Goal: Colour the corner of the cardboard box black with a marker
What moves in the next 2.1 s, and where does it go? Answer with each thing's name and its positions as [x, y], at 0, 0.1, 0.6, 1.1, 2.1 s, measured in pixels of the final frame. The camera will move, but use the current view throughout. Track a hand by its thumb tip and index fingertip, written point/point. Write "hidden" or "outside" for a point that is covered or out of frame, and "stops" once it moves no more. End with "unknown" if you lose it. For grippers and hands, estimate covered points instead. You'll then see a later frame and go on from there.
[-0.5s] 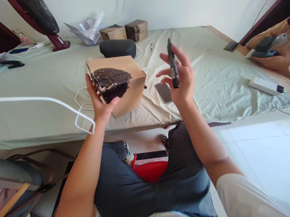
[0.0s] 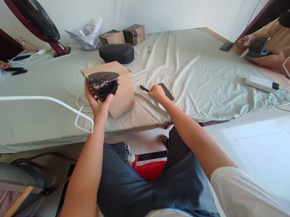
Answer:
black marker: [153, 93] [152, 94] [150, 93] [148, 92] [146, 91]
right hand: [151, 94]/[150, 93] [151, 95]/[150, 94] [149, 94]/[148, 93] [145, 90]/[145, 89] [152, 86]/[155, 85]

